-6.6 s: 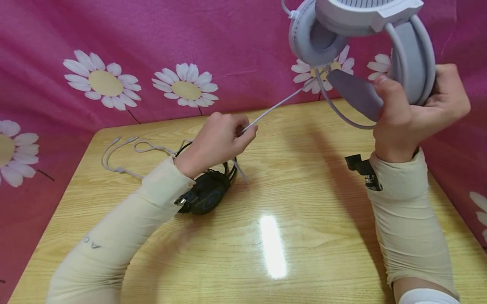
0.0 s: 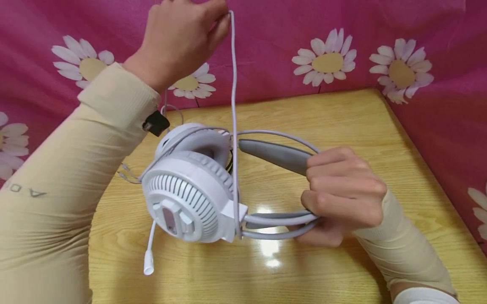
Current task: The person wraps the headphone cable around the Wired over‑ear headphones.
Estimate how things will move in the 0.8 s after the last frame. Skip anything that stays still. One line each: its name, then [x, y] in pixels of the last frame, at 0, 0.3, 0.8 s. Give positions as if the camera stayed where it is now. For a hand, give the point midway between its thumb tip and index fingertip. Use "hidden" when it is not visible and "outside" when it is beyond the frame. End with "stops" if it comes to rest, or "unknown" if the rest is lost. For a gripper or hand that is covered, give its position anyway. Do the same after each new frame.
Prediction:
white over-ear headphones: [217, 190] [219, 189] [236, 155]
white headphone cable: [234, 84] [242, 97] hidden
left hand: [230, 21] [233, 62] unknown
right hand: [303, 210] [308, 213] [326, 196]

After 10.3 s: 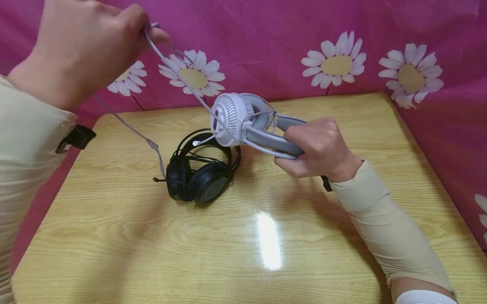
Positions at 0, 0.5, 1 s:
white over-ear headphones: [245, 125] [236, 136] [219, 168]
right hand: [291, 149] [283, 160] [283, 186]

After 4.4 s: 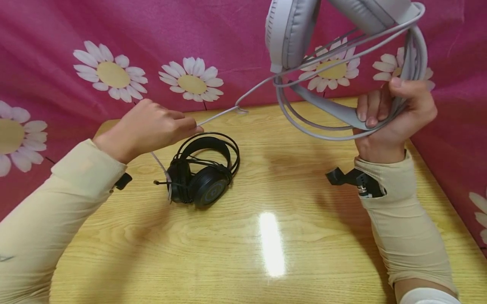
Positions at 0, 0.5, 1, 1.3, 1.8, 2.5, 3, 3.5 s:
white over-ear headphones: [350, 42] [348, 45] [347, 46] [349, 47] [342, 51] [339, 58] stops
white headphone cable: [228, 111] [213, 110] [201, 108] [199, 112] [196, 110] [199, 110] [187, 105] [176, 89]
left hand: [196, 133] [171, 132] [148, 135] [133, 139] [122, 141] [119, 137] [95, 130] [83, 102]
right hand: [390, 95] [385, 94] [381, 87] [377, 83] [370, 82] [364, 83] stops

